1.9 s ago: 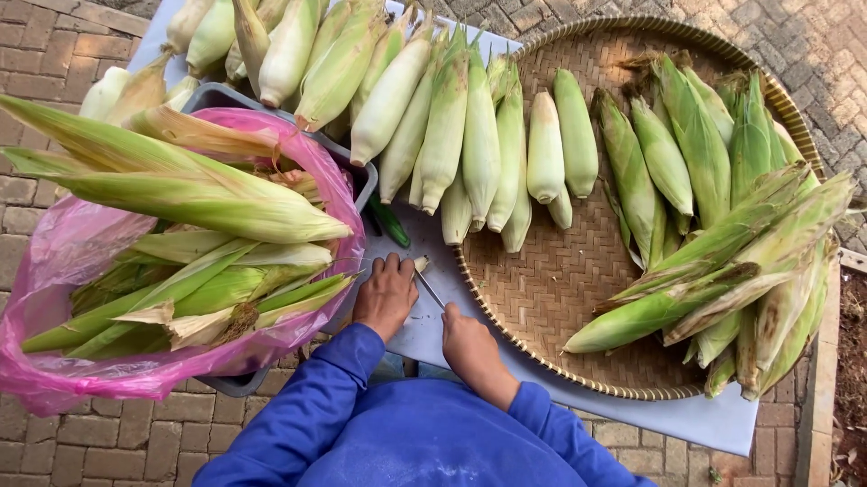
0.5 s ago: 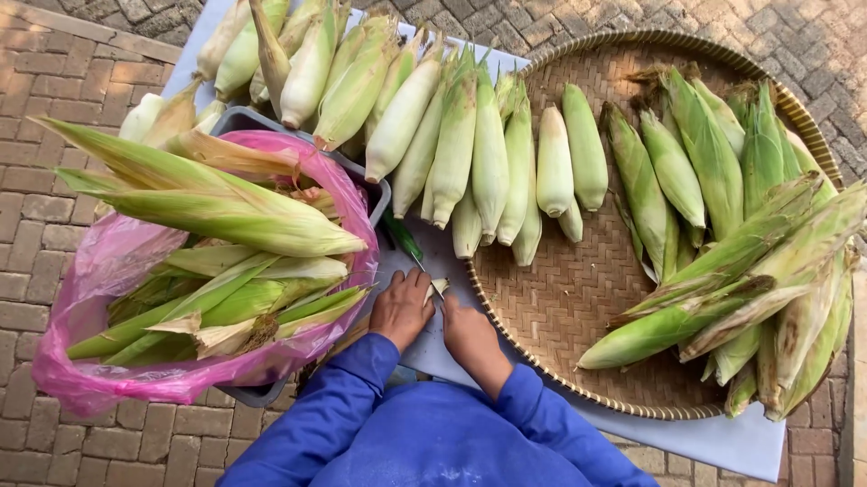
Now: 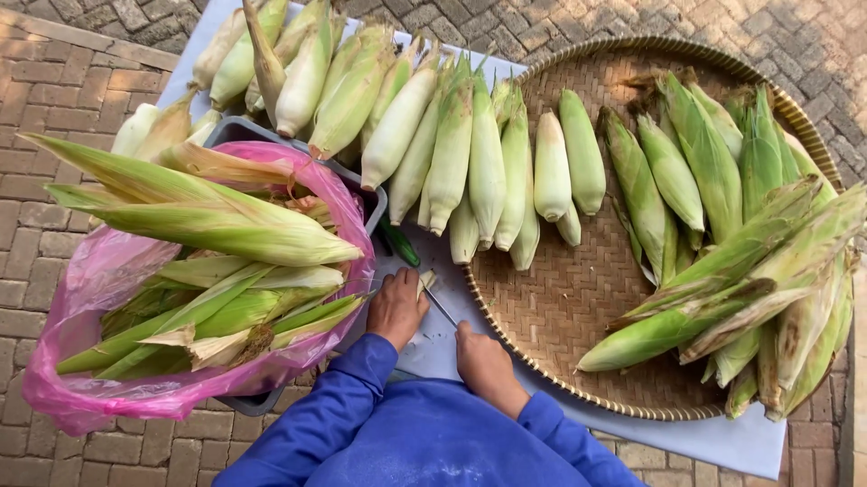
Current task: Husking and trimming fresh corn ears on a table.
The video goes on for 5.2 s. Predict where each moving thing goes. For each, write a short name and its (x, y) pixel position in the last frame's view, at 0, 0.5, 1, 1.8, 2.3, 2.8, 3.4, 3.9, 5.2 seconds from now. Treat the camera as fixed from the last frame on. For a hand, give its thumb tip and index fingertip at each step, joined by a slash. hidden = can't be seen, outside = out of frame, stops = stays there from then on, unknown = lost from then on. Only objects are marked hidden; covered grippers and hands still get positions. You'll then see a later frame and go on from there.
green-handled knife: (451, 321) (455, 330) (474, 339) (435, 308) (421, 294) (424, 293) (456, 338) (422, 300) (541, 346)
pale cream corn ear: (401, 302) (404, 305) (400, 296) (404, 302) (406, 299) (406, 305) (406, 306) (406, 306) (428, 296)
left hand: (422, 292)/(411, 279) (425, 305)/(407, 289) (424, 297)/(405, 288) (423, 308)/(409, 295) (419, 301)/(408, 287) (420, 303)/(409, 289) (421, 305)/(410, 291) (420, 304)/(406, 292) (404, 277)/(407, 248)
right hand: (457, 333)/(464, 334) (458, 342)/(464, 344) (477, 347)/(485, 354) (450, 330)/(450, 322) (448, 321)/(448, 314) (446, 318)/(446, 314) (465, 350)/(473, 350) (435, 314)/(439, 314) (429, 328)/(438, 268)

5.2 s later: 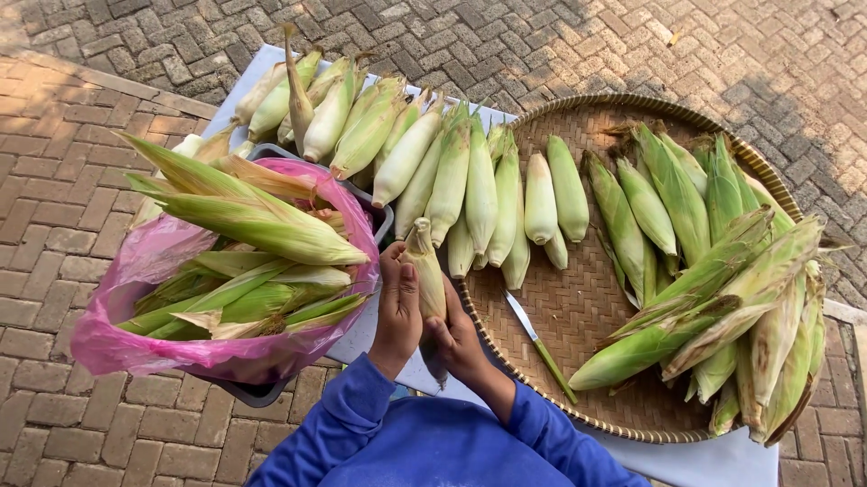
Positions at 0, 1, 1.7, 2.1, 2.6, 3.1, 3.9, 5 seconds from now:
pale cream corn ear: (428, 291) (434, 318) (419, 306) (420, 297) (415, 289) (418, 295) (406, 325) (305, 380)
loose pale yellow corn husk: hidden (461, 257) (438, 256) (460, 250) (468, 247) (474, 250) (434, 270) (249, 275)
left hand: (409, 267)/(413, 247) (416, 305)/(422, 265) (393, 292)/(395, 265) (407, 288)/(400, 264) (418, 295)/(398, 265) (411, 298)/(402, 265) (366, 303)/(376, 267) (290, 395)/(294, 343)
right hand: (428, 320)/(438, 271) (466, 278)/(447, 279) (415, 291)/(425, 265) (435, 272)/(437, 265) (436, 276)/(440, 274) (446, 263)/(455, 268) (412, 256)/(421, 222) (236, 279)/(187, 258)

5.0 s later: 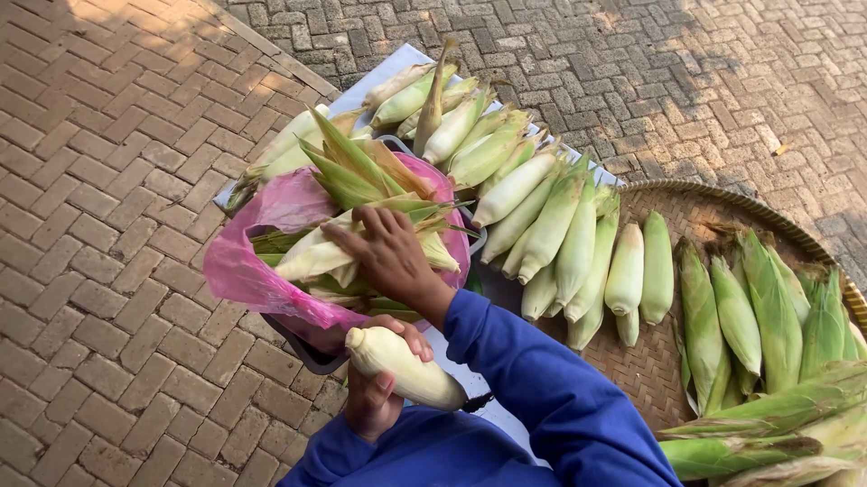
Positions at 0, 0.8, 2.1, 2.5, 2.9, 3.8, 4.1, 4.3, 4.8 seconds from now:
green-handled knife: hidden hidden (504, 368) (499, 356) (484, 354) (499, 375) (509, 339) (510, 335) (522, 366)
pale cream corn ear: (404, 368) (436, 300) (435, 364) (430, 367) (427, 371) (419, 366) (415, 362) (419, 372) (420, 378)
dark corn tip with silk: hidden hidden hidden (476, 359) (476, 359) (494, 366) (480, 363) (480, 363) (478, 351)
left hand: (392, 377)/(399, 329) (391, 298)/(412, 256) (439, 379)/(456, 334) (438, 379)/(457, 332) (444, 374)/(458, 326) (433, 372)/(446, 323) (424, 381)/(425, 333) (426, 389)/(426, 350) (425, 398)/(426, 358)
right hand: (353, 250)/(326, 218) (516, 354)/(504, 322) (513, 391)/(511, 361) (503, 375)/(506, 361) (495, 381)/(488, 356) (510, 397)/(503, 373) (516, 378)/(515, 344) (508, 369)/(509, 329) (475, 333)/(471, 323)

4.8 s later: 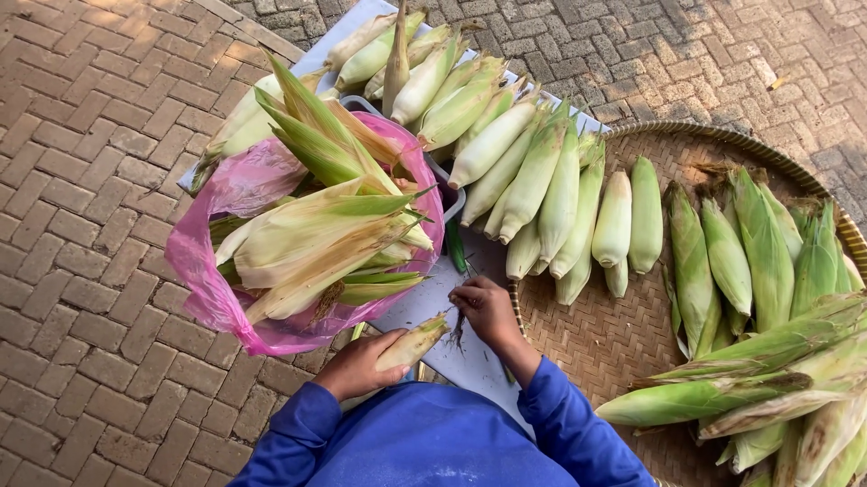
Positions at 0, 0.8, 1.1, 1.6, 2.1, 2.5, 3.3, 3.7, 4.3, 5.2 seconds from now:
pale cream corn ear: (401, 352) (410, 330) (482, 286) (623, 204) (619, 184) stops
green unhusked corn ear: (681, 400) (681, 400) (681, 400) (681, 400) (681, 400) (690, 403) (601, 334) (541, 271) (537, 281) (515, 326)
left hand: (406, 371)/(407, 330) (413, 345)/(422, 303) (483, 294)/(496, 259) (531, 340)/(540, 291) (513, 335)/(528, 311) (533, 345)/(550, 326) (592, 334)/(611, 300) (554, 290)/(543, 253) (537, 265)/(538, 247) (493, 263)/(494, 303)
right hand: (455, 302)/(451, 292) (460, 243)/(454, 201) (498, 360)/(499, 300) (611, 238)/(652, 215) (866, 416)/outside (672, 417)/(698, 431) (631, 355)/(564, 360) (576, 330)/(548, 329) (582, 339)/(547, 325) (571, 337)/(520, 348)

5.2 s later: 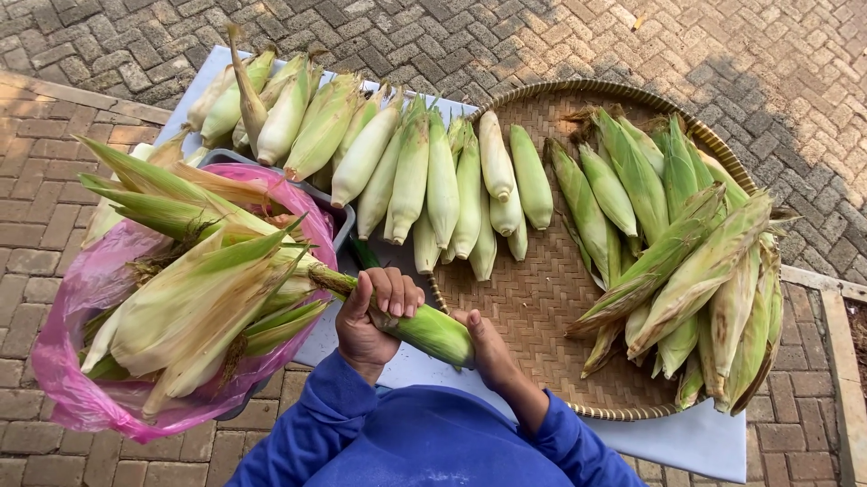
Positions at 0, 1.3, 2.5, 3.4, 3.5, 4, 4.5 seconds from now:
green unhusked corn ear: (412, 322) (432, 422) (347, 388) (379, 394) (386, 401) (408, 431) (416, 434)
left hand: (357, 273)/(377, 308) (400, 413)/(383, 433) (345, 393)/(360, 372) (376, 399)/(389, 411) (388, 416)/(386, 419) (414, 451)/(397, 451) (421, 448)/(410, 445)
right hand: (475, 313)/(441, 339) (472, 387)/(494, 405) (391, 364)/(387, 307) (459, 313)/(465, 375) (445, 326)/(463, 383) (453, 369)/(487, 414) (458, 368)/(489, 413)

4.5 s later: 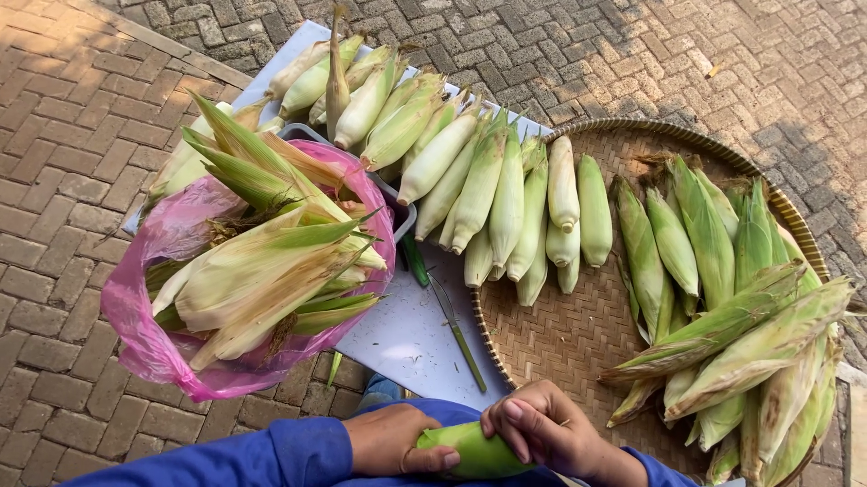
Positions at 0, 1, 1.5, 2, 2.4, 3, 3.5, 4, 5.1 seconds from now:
green-handled knife: (457, 331) (459, 320) (462, 339) (456, 329) (453, 321) (466, 357) (451, 322) (458, 335) (451, 333)
green unhusked corn ear: (470, 450) (381, 354) (395, 343) (399, 345) (403, 337) (395, 357) (400, 339) (401, 344) (413, 342)
left hand: (454, 460)/(436, 451) (382, 372)/(366, 346) (412, 355)/(402, 315) (439, 339)/(435, 313) (440, 334)/(432, 315) stops
right hand: (515, 392)/(536, 443) (475, 360)/(469, 315) (477, 367)/(473, 341) (479, 370)/(468, 333) (475, 363)/(467, 333) (480, 379)/(471, 350) (472, 360)/(467, 335) (472, 367)/(468, 342) (468, 366)/(465, 343)

